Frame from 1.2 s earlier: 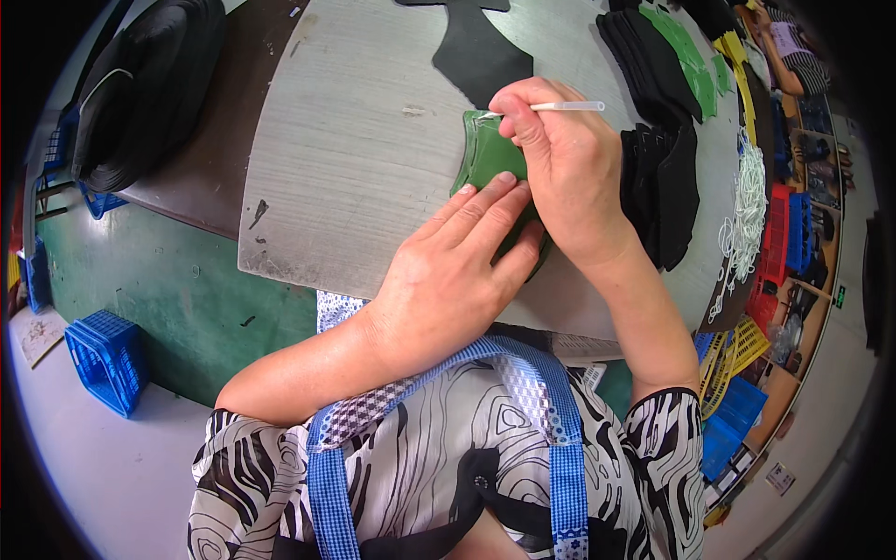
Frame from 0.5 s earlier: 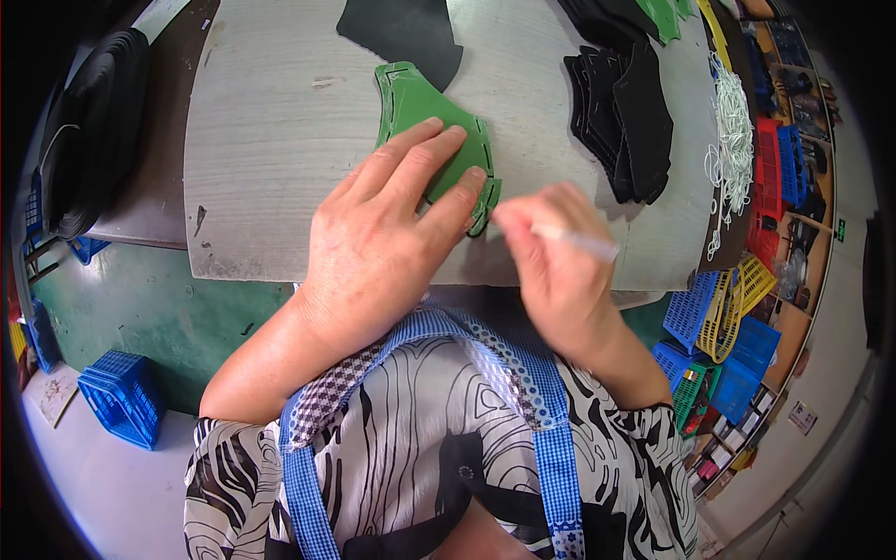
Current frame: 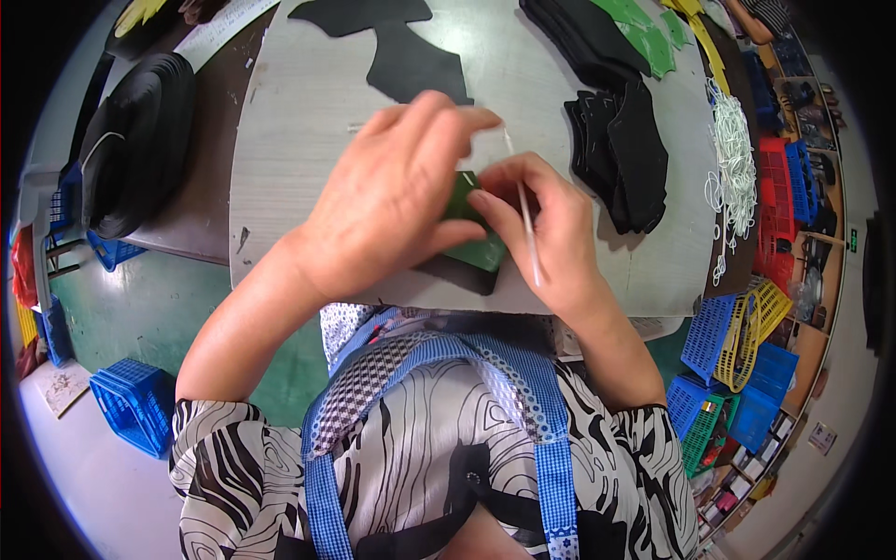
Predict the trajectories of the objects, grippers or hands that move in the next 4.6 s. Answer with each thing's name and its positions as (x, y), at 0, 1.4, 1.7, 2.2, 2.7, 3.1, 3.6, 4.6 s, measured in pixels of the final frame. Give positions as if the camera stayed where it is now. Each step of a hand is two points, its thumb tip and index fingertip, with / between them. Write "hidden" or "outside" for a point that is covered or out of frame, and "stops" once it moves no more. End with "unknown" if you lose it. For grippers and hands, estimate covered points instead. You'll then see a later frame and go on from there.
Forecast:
white marking pen: (524, 207) (526, 225) (571, 176) (454, 135) (563, 124) (554, 252) (541, 206) (526, 187)
green plastic template: (469, 217) (452, 193) (450, 189) (450, 195) (447, 188) (447, 190) (479, 228) (444, 175)
black leather piece: (462, 272) (639, 151) (639, 151) (639, 151) (639, 151) (639, 151) (639, 151) hidden
black leather piece: (416, 67) (412, 161) (409, 157) hidden hidden hidden hidden (638, 151)
left hand: (466, 226)/(500, 135) (478, 292)/(487, 230) (478, 284)/(488, 233) (475, 283)/(487, 234) (460, 268)/(479, 232) (462, 267)/(480, 228) (457, 245)/(487, 161) (466, 251)/(482, 216)
right hand: (479, 200)/(487, 176) (484, 206)/(503, 183) (553, 140)/(538, 111) (406, 162)/(417, 162) (511, 127)/(506, 145) (499, 236)/(510, 238) (517, 179)/(513, 156) (485, 162)/(495, 141)

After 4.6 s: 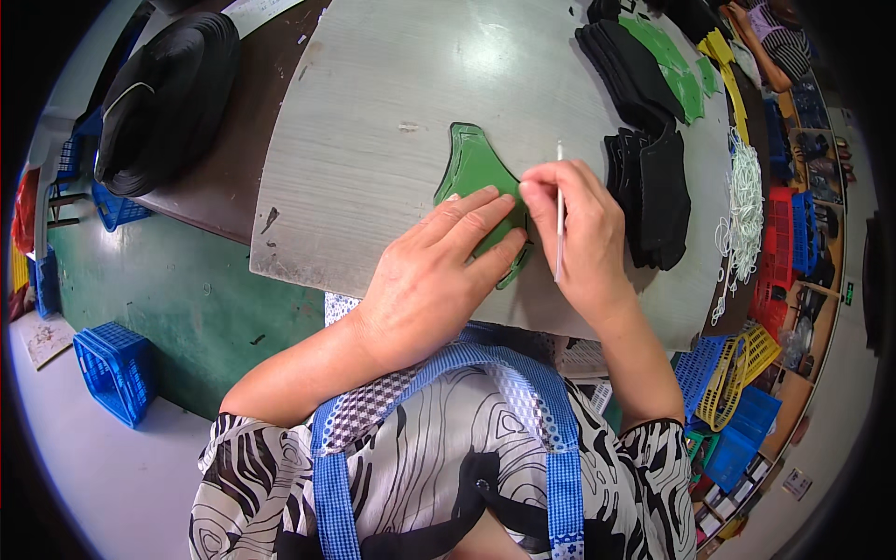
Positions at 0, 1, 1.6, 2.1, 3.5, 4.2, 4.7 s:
white marking pen: (560, 213) (617, 160) (570, 277) (532, 238) (730, 183) (664, 280) (656, 231)
green plastic template: (479, 189) (479, 189) (477, 190) (498, 212) (562, 231) (550, 310) (570, 162)
black leather piece: hidden hidden hidden hidden (693, 179) (710, 205) (710, 205)
long stack of black leather pieces: (627, 73) (627, 73) (627, 73) (627, 73) (494, 15) (458, 25) (458, 25)
stack of marked black leather pieces: (647, 196) (647, 196) (647, 196) (647, 196) (688, 180) (698, 206) (698, 206)
black leather piece: hidden hidden hidden hidden hidden (473, 88) (490, 174)
left hand: (494, 266)/(515, 234) (478, 262)/(510, 231) (473, 261)/(507, 229) (489, 233)/(532, 165) (461, 84)/(505, 19) (516, 346)/(560, 322) (451, 291)/(481, 216)
right hand: (525, 183)/(537, 164) (571, 146)/(557, 156) (517, 258)/(529, 256) (500, 218)/(529, 183) (650, 187)/(715, 162) (635, 221)/(620, 188) (616, 196)/(607, 194)

